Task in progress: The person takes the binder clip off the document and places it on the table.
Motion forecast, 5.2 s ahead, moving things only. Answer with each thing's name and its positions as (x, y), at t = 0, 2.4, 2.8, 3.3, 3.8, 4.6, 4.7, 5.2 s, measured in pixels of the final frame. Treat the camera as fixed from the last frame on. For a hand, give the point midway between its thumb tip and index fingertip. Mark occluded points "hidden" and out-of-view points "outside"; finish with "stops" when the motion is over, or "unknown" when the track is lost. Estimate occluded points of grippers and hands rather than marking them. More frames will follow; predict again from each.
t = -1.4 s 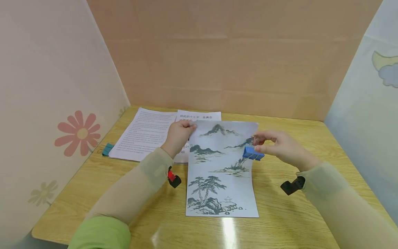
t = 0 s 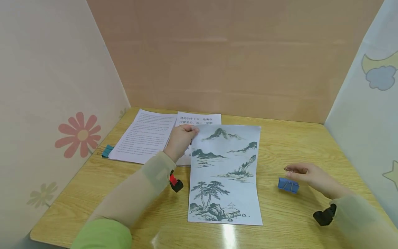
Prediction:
landscape painting document: (225, 173) (238, 181) (249, 184) (263, 187) (268, 191) (267, 192) (272, 190) (274, 179)
large blue binder clip: (288, 185) (317, 195) stops
left hand: (202, 132) (216, 136) (227, 137) (244, 140) (255, 144) (255, 149) (254, 150) (254, 153)
right hand: (292, 171) (322, 175) (286, 188) (255, 242) (253, 247) (256, 243) (260, 239) (268, 221)

